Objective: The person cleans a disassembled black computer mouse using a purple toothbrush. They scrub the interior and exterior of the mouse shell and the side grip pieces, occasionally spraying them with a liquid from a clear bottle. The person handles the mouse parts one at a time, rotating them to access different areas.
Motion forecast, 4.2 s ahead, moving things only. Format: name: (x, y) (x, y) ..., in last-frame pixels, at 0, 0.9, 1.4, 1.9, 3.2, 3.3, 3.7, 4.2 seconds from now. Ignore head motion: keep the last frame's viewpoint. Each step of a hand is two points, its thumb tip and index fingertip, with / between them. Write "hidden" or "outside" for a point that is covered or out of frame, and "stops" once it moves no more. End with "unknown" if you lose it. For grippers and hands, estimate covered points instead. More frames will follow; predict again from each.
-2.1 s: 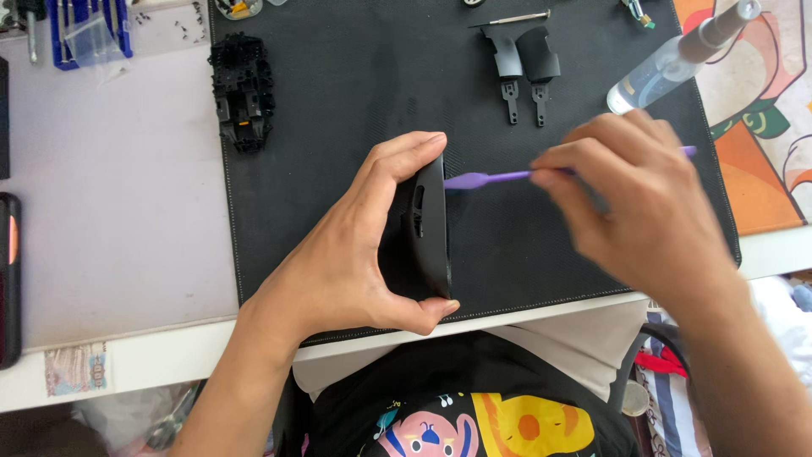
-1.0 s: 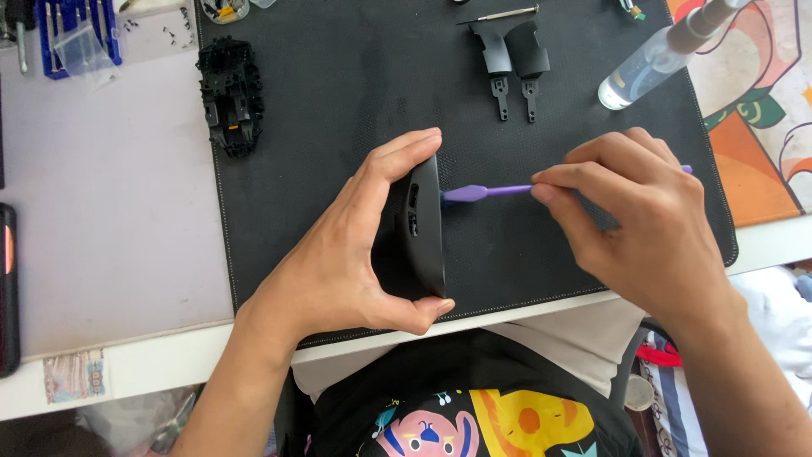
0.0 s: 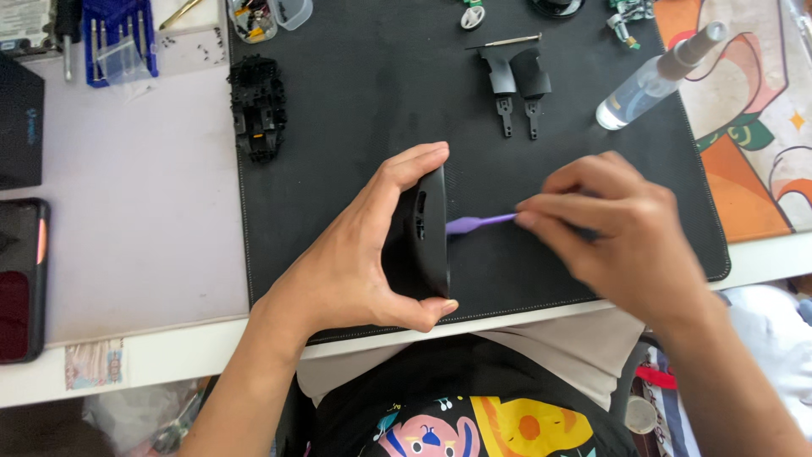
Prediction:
black mouse shell: (421, 232) (426, 230) (428, 231) (429, 230) (412, 208) (412, 204) (421, 204) (419, 208)
purple toothbrush: (533, 216) (527, 238) (553, 229) (543, 227) (510, 256) (504, 255) (476, 243) (479, 255)
left hand: (446, 304)/(445, 156) (449, 308)/(442, 154) (452, 302)/(444, 157) (452, 303)/(444, 156) (441, 280)/(408, 125) (450, 276)/(402, 122) (450, 276)/(405, 127) (446, 284)/(411, 130)
right hand: (519, 214)/(519, 208) (510, 239)/(504, 242) (526, 231)/(526, 234) (532, 223)/(528, 226) (518, 262)/(516, 267) (510, 263)/(511, 268) (474, 247)/(504, 274) (480, 264)/(508, 282)

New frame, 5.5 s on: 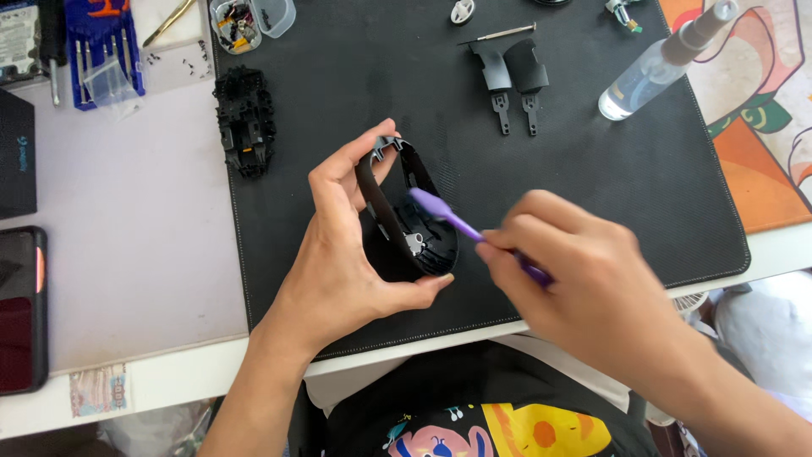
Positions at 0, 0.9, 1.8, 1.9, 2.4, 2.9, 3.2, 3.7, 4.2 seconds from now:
black mouse shell: (406, 209) (402, 208) (399, 206) (396, 207) (403, 206) (404, 204) (407, 204) (404, 205) (388, 209)
purple toothbrush: (482, 239) (461, 233) (479, 238) (474, 254) (515, 270) (517, 253) (510, 219) (518, 221) (536, 225)
left hand: (452, 283)/(380, 148) (450, 278)/(376, 148) (446, 280)/(365, 156) (446, 280)/(364, 159) (449, 280)/(370, 162) (454, 281)/(367, 154) (454, 281)/(366, 148) (449, 278)/(367, 151) (439, 278)/(350, 172)
right hand: (485, 246)/(490, 257) (464, 241)/(472, 254) (490, 246)/(492, 259) (478, 268)/(500, 281) (521, 280)/(548, 299) (520, 264)/(525, 258) (509, 220)/(517, 217) (523, 223)/(530, 223) (541, 235)/(540, 230)

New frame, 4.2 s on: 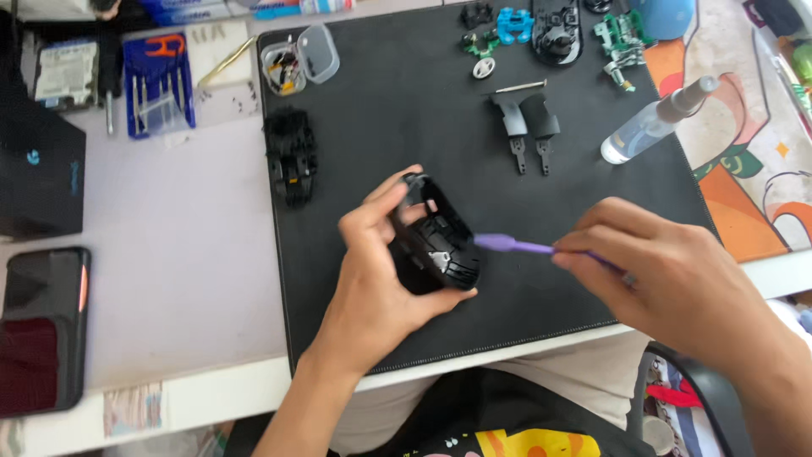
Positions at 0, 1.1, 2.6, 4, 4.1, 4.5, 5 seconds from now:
black mouse shell: (434, 235) (397, 241) (478, 208) (467, 203) (466, 204) (465, 203) (461, 198)
purple toothbrush: (560, 251) (525, 258) (615, 197) (592, 188) (575, 193) (582, 183) (586, 181)
left hand: (475, 297)/(405, 203) (436, 294)/(352, 197) (498, 246)/(479, 169) (494, 244)/(462, 163) (494, 241)/(462, 164) (489, 244)/(458, 166) (487, 242)/(459, 159)
right hand: (564, 260)/(562, 256) (525, 265)/(521, 254) (592, 196)/(590, 200) (569, 186)/(570, 192) (556, 190)/(552, 198) (562, 188)/(555, 186) (565, 182)/(567, 184)

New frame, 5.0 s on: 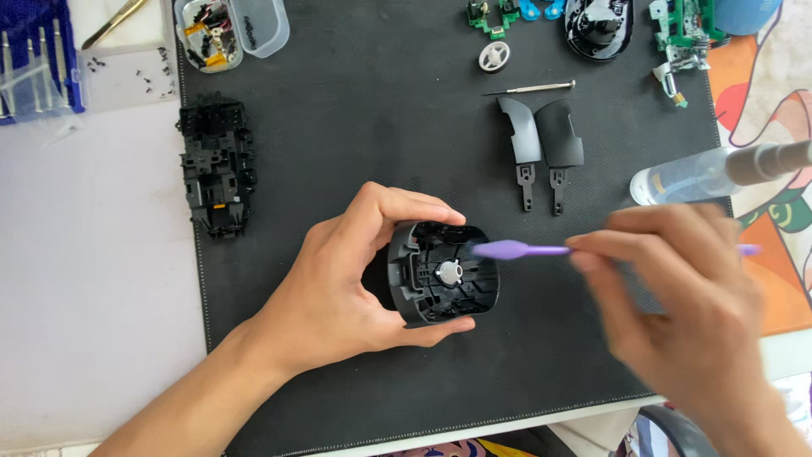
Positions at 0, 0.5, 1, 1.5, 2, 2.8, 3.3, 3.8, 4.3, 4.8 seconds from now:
black mouse shell: (440, 272) (439, 273) (441, 259) (445, 280) (447, 292) (437, 285) (440, 287) (437, 291) (439, 304) (438, 308)
purple toothbrush: (609, 250) (577, 261) (614, 262) (593, 276) (627, 282) (536, 281) (573, 280) (561, 289) (577, 297) (585, 295)
left hand: (469, 333)/(441, 219) (469, 334)/(442, 224) (467, 326)/(442, 213) (471, 333)/(460, 226) (469, 331)/(457, 247) (461, 320)/(433, 252) (454, 323)/(439, 252) (445, 316)/(434, 266) (458, 328)/(445, 290) (449, 323)/(444, 295)
right hand: (581, 245)/(582, 248) (551, 262)/(544, 259) (617, 254)/(607, 251) (566, 276)/(567, 273) (596, 276)/(600, 279) (520, 282)/(513, 279) (558, 282)/(543, 280) (538, 288)/(530, 281) (556, 295)/(546, 294) (569, 291)/(564, 293)

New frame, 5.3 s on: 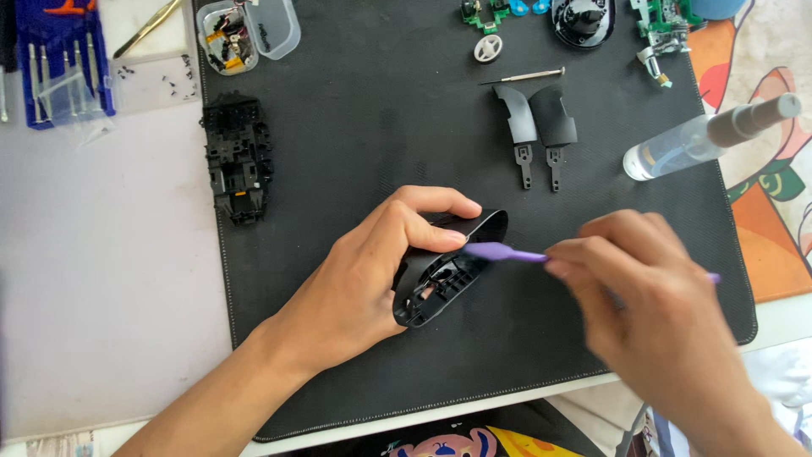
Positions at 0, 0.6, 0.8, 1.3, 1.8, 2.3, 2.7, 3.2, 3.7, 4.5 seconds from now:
black mouse shell: (447, 267) (450, 268) (449, 264) (453, 263) (457, 256) (441, 247) (451, 258) (449, 252) (461, 270) (443, 262)
purple toothbrush: (584, 264) (584, 270) (543, 256) (551, 250) (554, 278) (527, 314) (518, 315) (546, 250) (530, 299) (538, 256)
left hand: (454, 281)/(452, 248) (461, 289)/(452, 253) (455, 276)/(448, 249) (460, 282)/(449, 252) (462, 268)/(470, 270) (450, 265)/(455, 267) (441, 272)/(454, 285) (435, 258)/(452, 273) (427, 274)/(459, 283) (481, 296)/(436, 228)
right hand: (559, 260)/(553, 262) (565, 270)/(549, 270) (532, 251)/(517, 260) (542, 250)/(528, 256) (525, 279)/(522, 270) (508, 319)/(508, 320) (499, 318)/(495, 310) (530, 248)/(526, 245) (519, 305)/(513, 299) (522, 257)/(517, 249)

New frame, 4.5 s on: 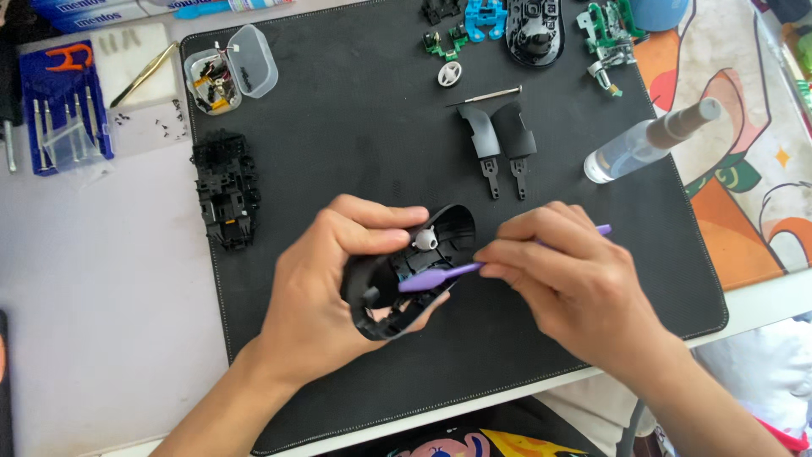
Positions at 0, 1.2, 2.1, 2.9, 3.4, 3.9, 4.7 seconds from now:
black mouse shell: (409, 272) (394, 267) (388, 294) (387, 242) (399, 251) (403, 251) (389, 282)
purple toothbrush: (501, 260) (530, 236) (536, 241) (561, 244) (523, 268) (519, 266) (539, 249)
left hand: (447, 300)/(399, 241) (422, 313)/(393, 233) (379, 217)/(428, 257) (415, 272)/(387, 195) (392, 252)/(407, 225) (403, 253)/(406, 214) (418, 317)/(401, 242)
right hand: (486, 263)/(482, 255) (505, 230)/(498, 231) (508, 233)/(498, 236) (564, 245)/(561, 238) (490, 272)/(492, 255) (494, 270)/(492, 256) (513, 260)/(505, 258)

